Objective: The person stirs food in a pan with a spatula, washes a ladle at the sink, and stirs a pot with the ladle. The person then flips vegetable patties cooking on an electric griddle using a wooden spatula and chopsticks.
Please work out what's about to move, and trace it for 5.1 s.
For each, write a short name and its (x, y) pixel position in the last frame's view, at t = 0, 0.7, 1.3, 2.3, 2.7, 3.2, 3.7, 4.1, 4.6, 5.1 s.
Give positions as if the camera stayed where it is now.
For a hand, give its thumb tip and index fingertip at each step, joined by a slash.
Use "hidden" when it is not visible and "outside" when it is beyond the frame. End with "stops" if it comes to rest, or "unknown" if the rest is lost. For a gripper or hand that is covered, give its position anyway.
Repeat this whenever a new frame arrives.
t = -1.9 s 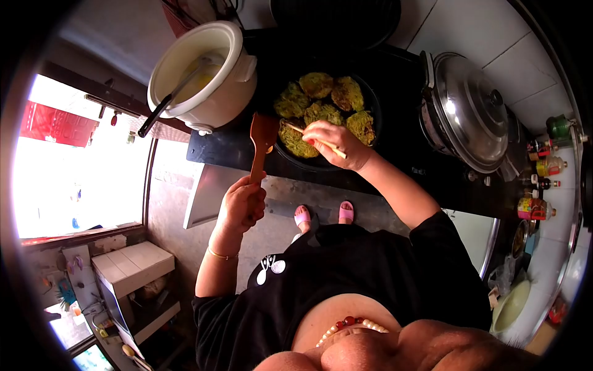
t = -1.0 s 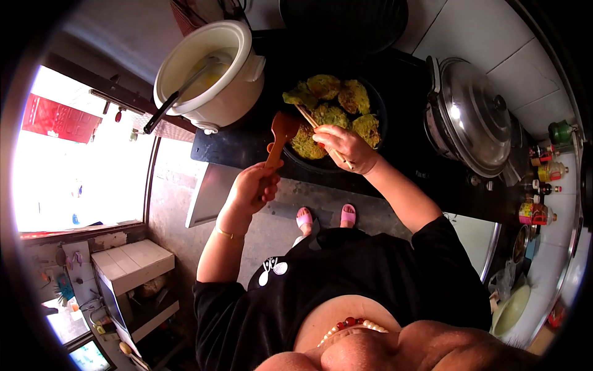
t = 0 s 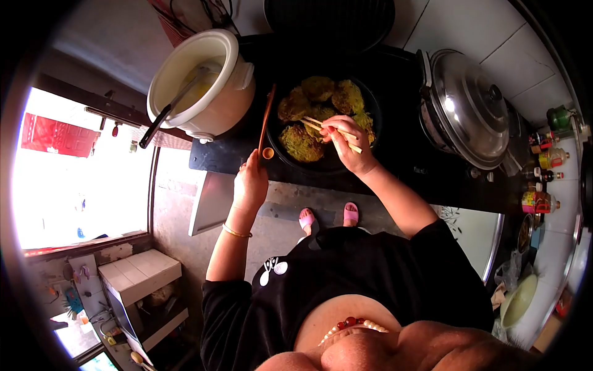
wooden spatula: (266, 121) (279, 130) (282, 125) (332, 144) (357, 150) (350, 158) (361, 154) (361, 155) (345, 161) (324, 167)
pair of wooden chopsticks: (331, 134) (352, 139) (394, 154) (417, 155) (420, 160) (429, 158) (432, 161) (415, 159) (395, 165) (396, 167)
vegetable patty: (364, 126) (364, 126) (364, 126) (364, 126) (364, 126) (366, 141) (361, 139) (355, 141) (360, 136) (356, 141)
left hand: (260, 168)/(257, 151) (266, 173)/(265, 149) (266, 166)/(268, 145) (321, 187)/(317, 164) (345, 196)/(341, 172) (333, 202)/(331, 175) (344, 197)/(347, 168) (340, 191)/(342, 165) (325, 198)/(328, 174) (303, 208)/(305, 184)
right hand: (330, 130)/(325, 127) (356, 142)/(352, 137) (399, 155)/(396, 152) (416, 157)/(415, 153) (418, 158)/(417, 155) (431, 156)/(428, 154) (435, 158)/(432, 156) (417, 155)/(413, 154) (398, 162)/(395, 159) (401, 164)/(395, 162)

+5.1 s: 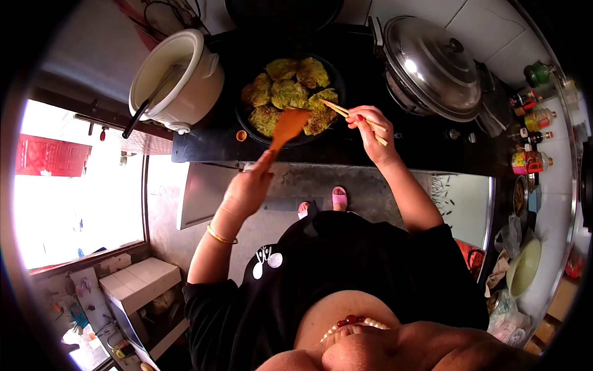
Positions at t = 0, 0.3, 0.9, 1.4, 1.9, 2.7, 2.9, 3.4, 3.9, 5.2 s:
wooden spatula: (285, 132) (266, 135) (266, 148) (259, 148) (257, 137) (254, 127) (237, 110) (248, 113) (250, 117) (253, 97)
pair of wooden chopsticks: (354, 121) (317, 130) (318, 141) (320, 147) (319, 152) (323, 145) (323, 143) stops
vegetable patty: (264, 120) (263, 117) (279, 121) stops
left hand: (270, 174)/(269, 151) (253, 173)/(253, 152) (248, 185)/(249, 164) (241, 186)/(243, 163) (241, 173)/(241, 154) (236, 163)/(236, 143) (222, 147)/(222, 128) (238, 148)/(235, 130) (241, 153)/(236, 135) (243, 131)/(241, 113)
right hand: (358, 116)/(353, 116) (328, 133)/(324, 132) (321, 142)/(317, 139) (325, 148)/(320, 147) (323, 153)/(317, 153) (327, 145)/(322, 144) (327, 142)/(322, 141) stops

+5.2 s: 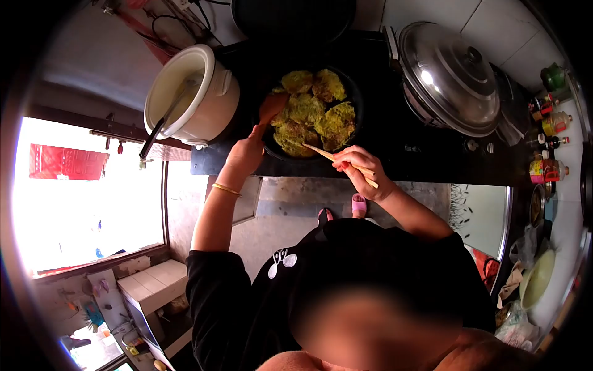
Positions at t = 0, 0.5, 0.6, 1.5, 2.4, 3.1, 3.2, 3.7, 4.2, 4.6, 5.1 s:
wooden spatula: (269, 111) (287, 97) (287, 97) (298, 90) (298, 90) (293, 86) (281, 92) (282, 96) (279, 100) (296, 103) (317, 98)
left hand: (260, 146)/(258, 128) (278, 132)/(272, 111) (277, 131)/(273, 112) (285, 121)/(283, 102) (284, 116)/(285, 101) (276, 116)/(276, 104) (265, 122)/(267, 108) (266, 127)/(267, 115) (263, 130)/(262, 121) (283, 132)/(281, 117) (300, 129)/(304, 111)

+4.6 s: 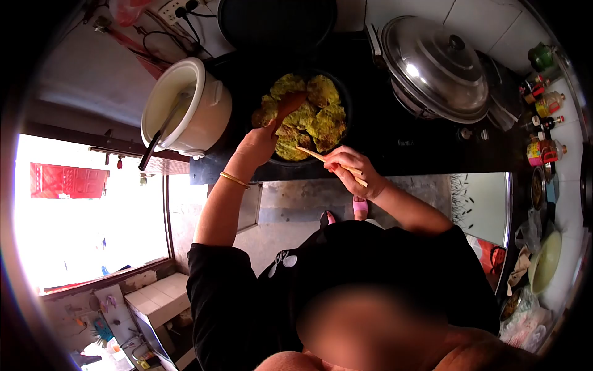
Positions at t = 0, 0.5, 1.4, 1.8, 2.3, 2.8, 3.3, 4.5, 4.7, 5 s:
wooden spatula: (286, 108) (305, 100) (312, 97) (315, 95) (309, 93) (287, 127) (286, 133) stops
pair of wooden chopsticks: (332, 163) (335, 162) (354, 152) (364, 147) (371, 139) (331, 134) (331, 136) (337, 125) (325, 125) (324, 123)
left hand: (275, 136)/(273, 123) (291, 132)/(293, 114) (295, 132)/(299, 112) (300, 124)/(301, 113) (295, 120)/(294, 105) (278, 167)/(273, 146) (276, 171)/(271, 151) stops
right hand: (332, 166)/(329, 165) (335, 163)/(329, 161) (361, 152)/(354, 151) (374, 146)/(366, 145) (375, 135)/(368, 134) (331, 148)/(328, 140) (332, 143)/(328, 137) (344, 123)/(339, 123) (329, 131)/(325, 127) (326, 127)/(322, 123)

